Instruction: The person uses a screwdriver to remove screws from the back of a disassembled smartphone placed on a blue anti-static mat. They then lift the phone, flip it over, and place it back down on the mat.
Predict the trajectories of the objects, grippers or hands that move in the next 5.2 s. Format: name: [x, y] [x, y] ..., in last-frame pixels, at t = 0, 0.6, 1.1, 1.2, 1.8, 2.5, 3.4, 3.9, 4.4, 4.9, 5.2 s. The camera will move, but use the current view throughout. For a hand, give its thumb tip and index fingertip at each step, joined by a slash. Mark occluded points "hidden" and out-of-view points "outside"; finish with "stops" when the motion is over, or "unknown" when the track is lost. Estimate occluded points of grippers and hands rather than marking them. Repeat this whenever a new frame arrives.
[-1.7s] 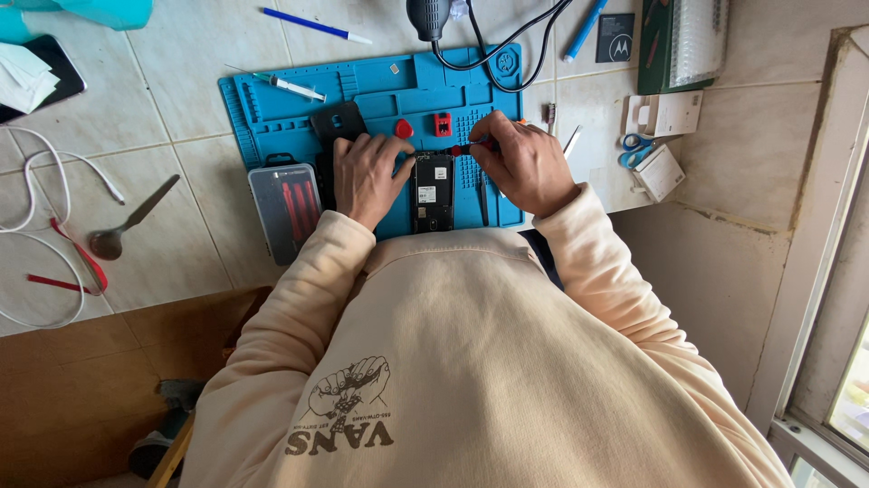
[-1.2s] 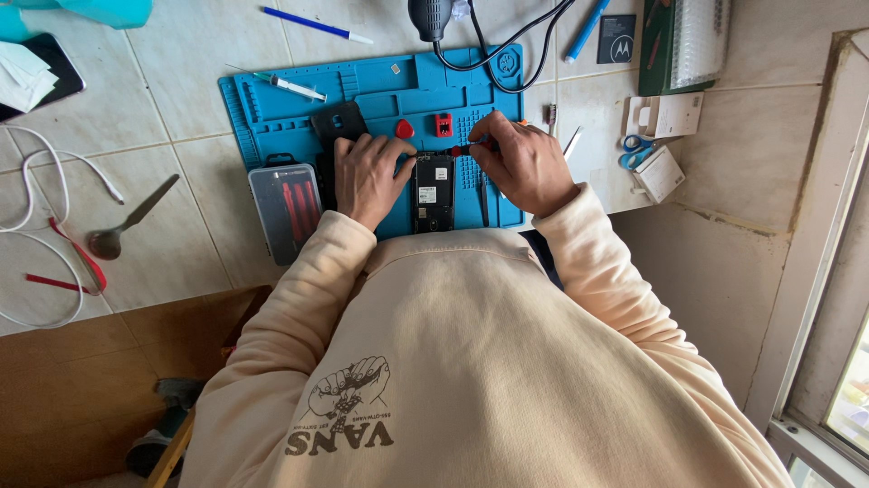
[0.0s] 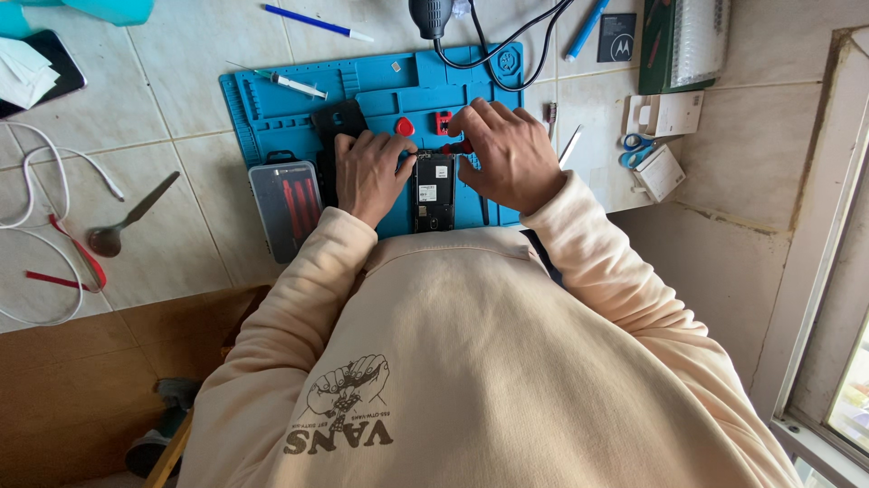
red and black precision screwdriver: [463, 146] [491, 153] [498, 148] [497, 146] [496, 148] [496, 151] [495, 151] [495, 152] [497, 155] stops
left hand: [414, 154]/[410, 149] [425, 152]/[425, 149] [421, 153]/[421, 149] [421, 155]/[421, 147] [422, 151]/[422, 143] [424, 147]/[419, 146] [416, 149]/[422, 141] [412, 147]/[414, 142] [423, 131]/[418, 122] [428, 132]/[420, 125] [416, 123]/[411, 118]
right hand: [459, 155]/[454, 131] [490, 152]/[496, 140] [493, 149]/[497, 136] [492, 147]/[496, 134] [492, 150]/[496, 137] [492, 153]/[497, 141] [493, 153]/[495, 141] [491, 155]/[495, 142] [493, 159]/[498, 144] stops

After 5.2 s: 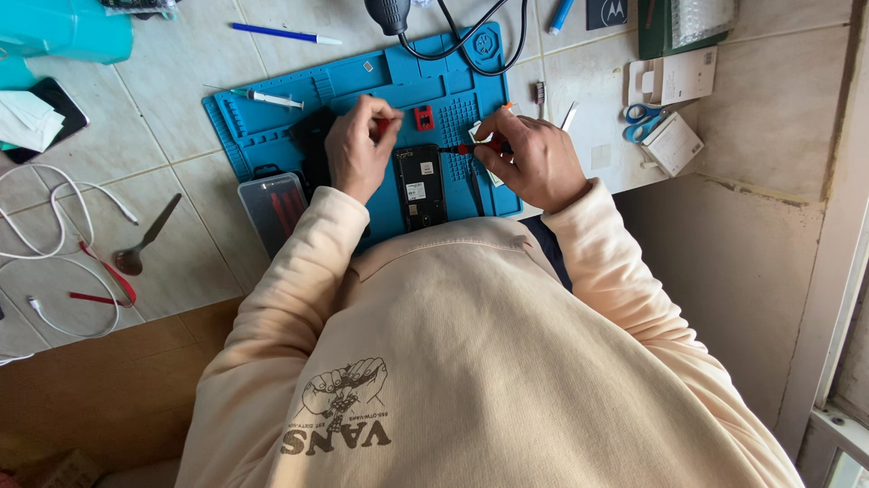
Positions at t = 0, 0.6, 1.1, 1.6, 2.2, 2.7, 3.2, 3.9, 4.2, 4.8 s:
red and black precision screwdriver: [482, 148] [478, 148] [478, 150] [478, 150] [481, 150] [455, 150] [451, 150] [448, 148] [446, 143] [444, 140]
left hand: [398, 121]/[389, 118] [406, 138]/[406, 115] [420, 129]/[413, 111] [424, 133]/[419, 111] [391, 141]/[390, 114] [383, 180]/[384, 168] [399, 199]/[395, 175] [414, 204]/[398, 172] stops
right hand: [477, 152]/[481, 136] [474, 151]/[479, 138] [476, 153]/[482, 141] [476, 154]/[481, 140] [477, 155]/[480, 139] [454, 154]/[456, 136] [447, 150]/[450, 140] [446, 146]/[457, 139] [444, 140]/[458, 134] [444, 135]/[457, 127]

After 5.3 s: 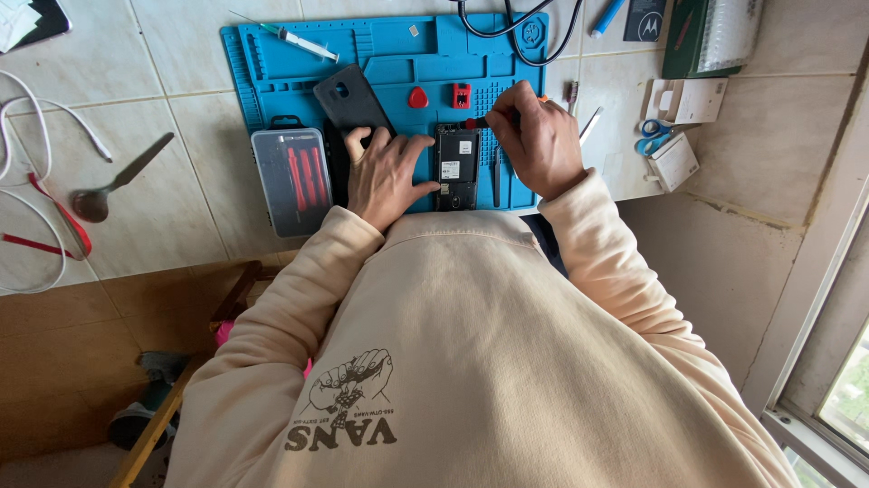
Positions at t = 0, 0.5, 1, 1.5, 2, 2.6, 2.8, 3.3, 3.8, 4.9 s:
red and black precision screwdriver: [489, 121] [488, 121] [487, 121] [450, 131] [453, 129] [456, 127] stops
right hand: [490, 114]/[503, 109] [489, 112]/[501, 108] [488, 112]/[500, 109] [421, 144]/[457, 125] [433, 123]/[454, 119] [440, 124]/[465, 121] [432, 149]/[452, 112] [474, 134]/[447, 111] [451, 117]/[464, 119] [434, 139]/[465, 106]

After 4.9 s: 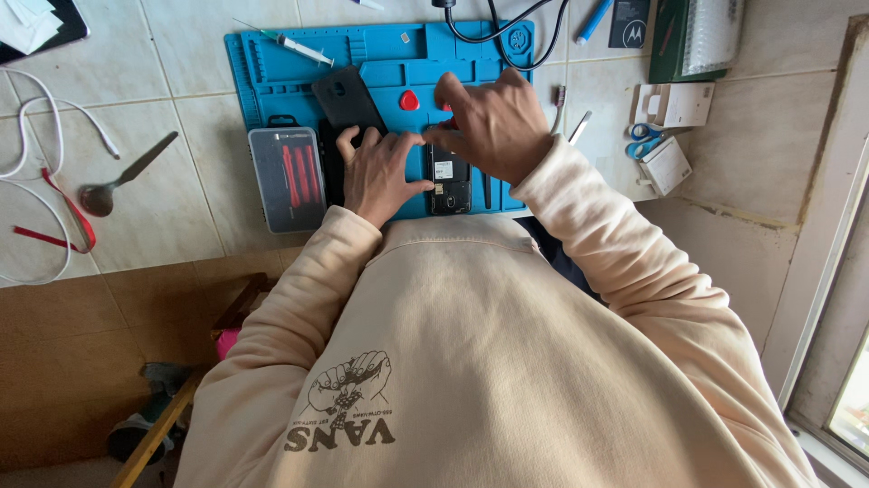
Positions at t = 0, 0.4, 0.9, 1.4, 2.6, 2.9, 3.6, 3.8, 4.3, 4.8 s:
red and black precision screwdriver: [447, 123] [447, 119] [446, 120] [446, 114] [453, 121] [456, 120] [462, 118] [467, 118] [499, 130] [510, 150]
left hand: [431, 185]/[414, 147] [432, 186]/[416, 146] [432, 183]/[417, 147] [432, 184]/[417, 146] [432, 183]/[417, 145] [431, 183]/[419, 138] [431, 183]/[418, 138] [432, 182]/[418, 137] [429, 161]/[422, 137] [427, 132]/[422, 130]
right hand: [419, 134]/[449, 102] [419, 131]/[453, 112] [459, 125]/[438, 101] [444, 105]/[449, 106] [467, 117]/[451, 105] [461, 118]/[453, 107] [442, 121]/[456, 108] [464, 113]/[473, 109] [507, 123]/[509, 126] [513, 144]/[515, 144]

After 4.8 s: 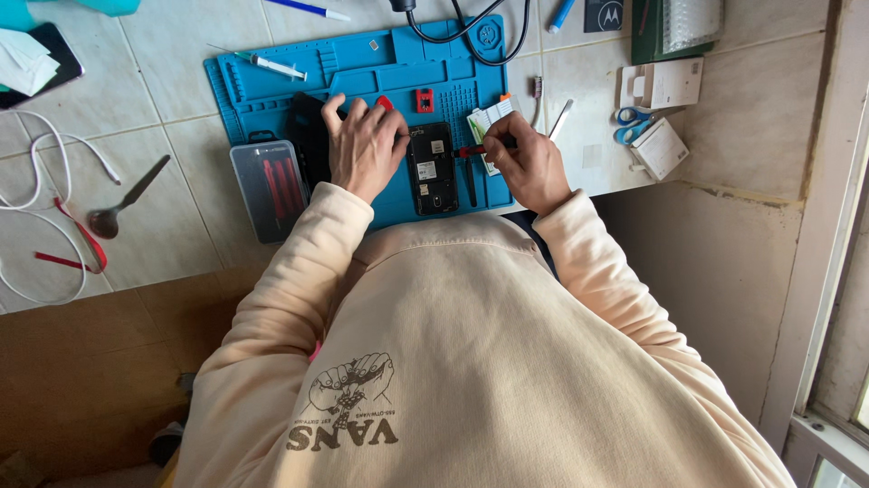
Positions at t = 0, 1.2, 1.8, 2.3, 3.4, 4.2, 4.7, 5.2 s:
left hand: [405, 137]/[398, 136] [396, 126]/[396, 130] [406, 132]/[395, 128] [400, 124]/[392, 124] [395, 128]/[408, 116] [393, 130]/[407, 117] [393, 139]/[404, 114] [386, 148]/[389, 130]
right hand: [485, 141]/[488, 141] [474, 154]/[478, 147] [471, 155]/[474, 149] [472, 154]/[476, 149] [475, 150]/[477, 143] stops

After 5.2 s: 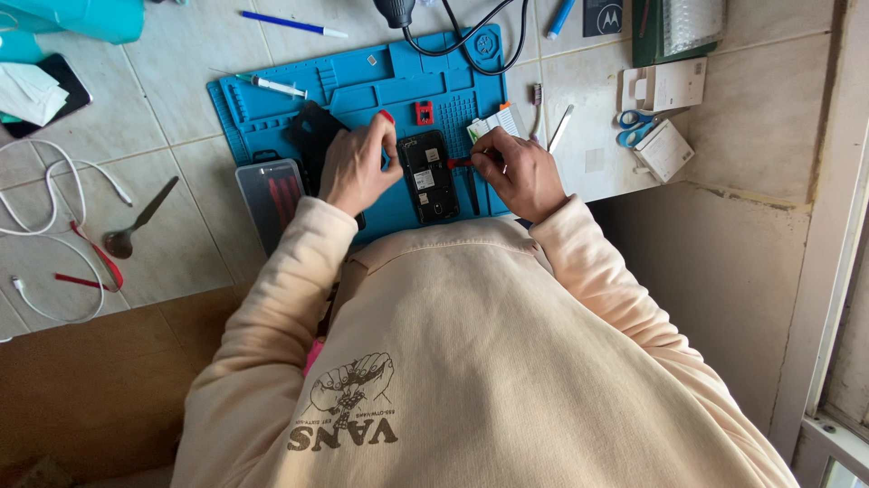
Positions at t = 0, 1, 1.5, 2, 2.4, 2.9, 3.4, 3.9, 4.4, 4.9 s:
red and black precision screwdriver: [475, 160] [478, 163] [477, 163] [478, 164] [476, 164] [477, 165] [483, 160] [466, 151] [449, 158] [462, 144]
left hand: [388, 160]/[390, 144] [412, 112]/[406, 109] [413, 108]/[407, 106] [400, 109]/[405, 99] [421, 122]/[419, 94] [430, 115]/[421, 99] [397, 142]/[385, 127] [428, 222]/[392, 148] [428, 225]/[394, 142] [416, 205]/[399, 155]
right hand: [475, 157]/[478, 151] [479, 161]/[482, 158] [480, 160]/[481, 156] [479, 160]/[481, 156] [478, 160]/[480, 157] [479, 162]/[480, 159] [485, 157]/[486, 152] [463, 156]/[476, 152] [445, 158]/[460, 154] [460, 140]/[471, 138]

